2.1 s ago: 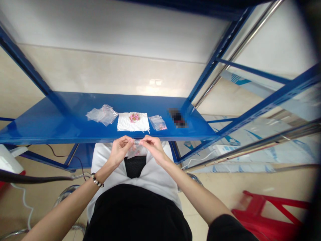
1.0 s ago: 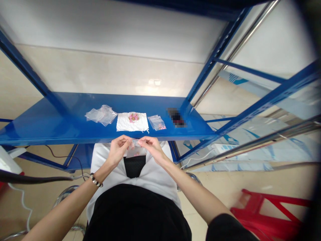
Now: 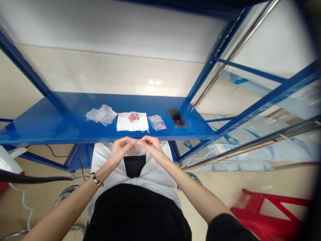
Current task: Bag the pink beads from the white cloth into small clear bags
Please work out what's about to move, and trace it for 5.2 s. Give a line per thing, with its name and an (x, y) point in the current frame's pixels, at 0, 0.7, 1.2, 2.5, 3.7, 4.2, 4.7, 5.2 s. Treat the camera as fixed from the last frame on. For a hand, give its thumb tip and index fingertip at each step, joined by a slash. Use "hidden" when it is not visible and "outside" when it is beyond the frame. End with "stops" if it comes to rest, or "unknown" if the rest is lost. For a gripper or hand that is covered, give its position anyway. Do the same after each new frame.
small clear zip bag: (135, 148) (135, 148) (137, 150) (154, 131) (157, 123) stops
small clear zip bag: hidden hidden hidden hidden (95, 114) (124, 139) (134, 154) (134, 150)
left hand: (135, 142)/(136, 144) (134, 141)/(135, 144) (137, 144)/(138, 149) (134, 141)/(136, 147) (136, 154)/(133, 155) (130, 141)/(134, 143) (138, 158)/(143, 157) (134, 149)/(138, 146)
right hand: (140, 142)/(140, 144) (140, 141)/(139, 145) (138, 143)/(141, 146) (158, 118)/(155, 117) (99, 115)/(100, 117) (132, 135)/(133, 127) (137, 146)/(134, 148) (143, 149)/(132, 149)

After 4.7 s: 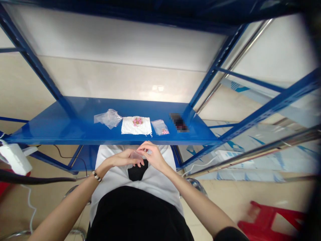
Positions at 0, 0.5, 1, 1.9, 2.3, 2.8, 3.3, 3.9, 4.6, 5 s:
small clear zip bag: (137, 155) (138, 152) (138, 151) hidden hidden hidden hidden hidden hidden (125, 143)
left hand: (142, 160)/(146, 160) (138, 151)/(141, 148) (138, 152)/(141, 146) (138, 156)/(141, 155) (142, 162)/(143, 162) (140, 162)/(144, 159) (140, 168)/(143, 161) (140, 168)/(144, 162) (137, 156)/(139, 156) (134, 142)/(131, 144)
right hand: (141, 149)/(138, 150) (146, 152)/(137, 151) (145, 155)/(136, 154) (138, 164)/(133, 163) (135, 170)/(133, 166) (136, 169)/(134, 167) (132, 172)/(130, 165) (132, 172)/(129, 163) (137, 164)/(132, 163) (149, 145)/(140, 137)

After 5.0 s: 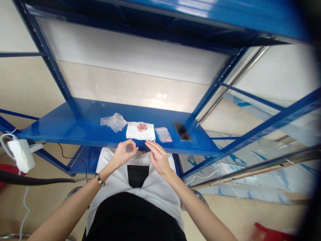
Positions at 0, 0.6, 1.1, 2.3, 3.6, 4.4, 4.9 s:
right hand: (152, 152)/(144, 143) (142, 130)/(142, 131) (135, 135)/(134, 136) (145, 128)/(144, 129) (145, 126)/(145, 128) (130, 142)/(130, 144) (147, 124)/(146, 124)

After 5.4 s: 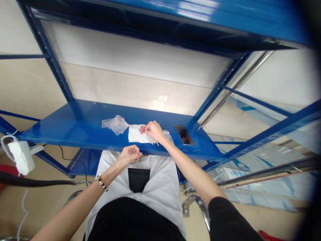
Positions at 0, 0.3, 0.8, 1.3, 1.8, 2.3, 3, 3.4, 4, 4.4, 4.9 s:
small clear zip bag: (133, 152) (134, 152) (135, 154) (135, 155) (135, 157) (136, 156) (136, 157) (142, 164) (151, 154) (151, 154) (148, 159)
left hand: (143, 153)/(138, 155) (145, 155)/(140, 155) (146, 156)/(140, 156) (146, 156)/(141, 157) (146, 159)/(141, 159) (148, 159)/(142, 159) (147, 159)/(142, 159) (149, 163)/(151, 164) (151, 171)/(152, 169) (147, 158)/(146, 155) (147, 160)/(149, 158)
right hand: (146, 129)/(145, 131) (138, 142)/(139, 142) (149, 129)/(148, 130) (146, 128)/(146, 129) (144, 143)/(143, 144) (148, 130)/(149, 129) (143, 149)/(142, 150) (150, 157)/(150, 160) (161, 149)/(161, 149) (159, 151)/(162, 145) (156, 153)/(157, 147)

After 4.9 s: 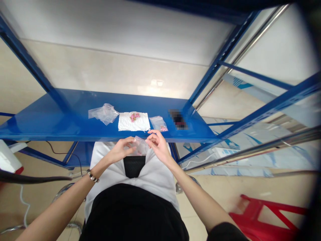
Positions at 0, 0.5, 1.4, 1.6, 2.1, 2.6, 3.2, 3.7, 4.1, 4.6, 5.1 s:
small clear zip bag: (139, 146) (138, 147) (137, 146) (137, 146) (137, 148) (137, 151) (137, 149) (137, 151) (136, 151) (137, 154) (135, 149)
left hand: (138, 147)/(140, 145) (135, 140)/(135, 142) (134, 139)/(134, 143) (134, 139)/(134, 143) (137, 143)/(138, 145) (138, 145)/(139, 146) (137, 142)/(137, 146) (138, 145)/(138, 148) (137, 143)/(136, 146) (139, 145)/(138, 149) (135, 140)/(134, 145)
right hand: (147, 140)/(149, 133) (144, 142)/(146, 136) (144, 141)/(145, 144) (145, 141)/(145, 144) (142, 144)/(142, 147) (141, 145)/(142, 149) (142, 145)/(143, 148) (140, 147)/(141, 149) (141, 144)/(141, 148) (140, 145)/(140, 149) (143, 141)/(143, 145)

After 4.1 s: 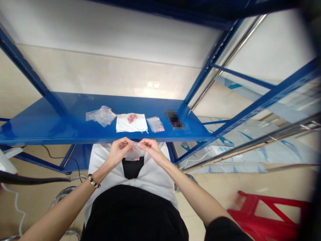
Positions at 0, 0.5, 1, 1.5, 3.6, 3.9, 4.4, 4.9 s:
small clear zip bag: (134, 152) (135, 155) (133, 150) (136, 151) (155, 124) stops
small clear zip bag: hidden hidden hidden hidden (97, 114) (85, 112) (129, 152) (134, 149)
right hand: (138, 145)/(139, 148) (138, 146)/(138, 150) (141, 141)/(140, 145) (139, 144)/(139, 147) (103, 111)/(104, 111) (97, 110)/(99, 111) (139, 144)/(137, 143) (141, 149)/(137, 151)

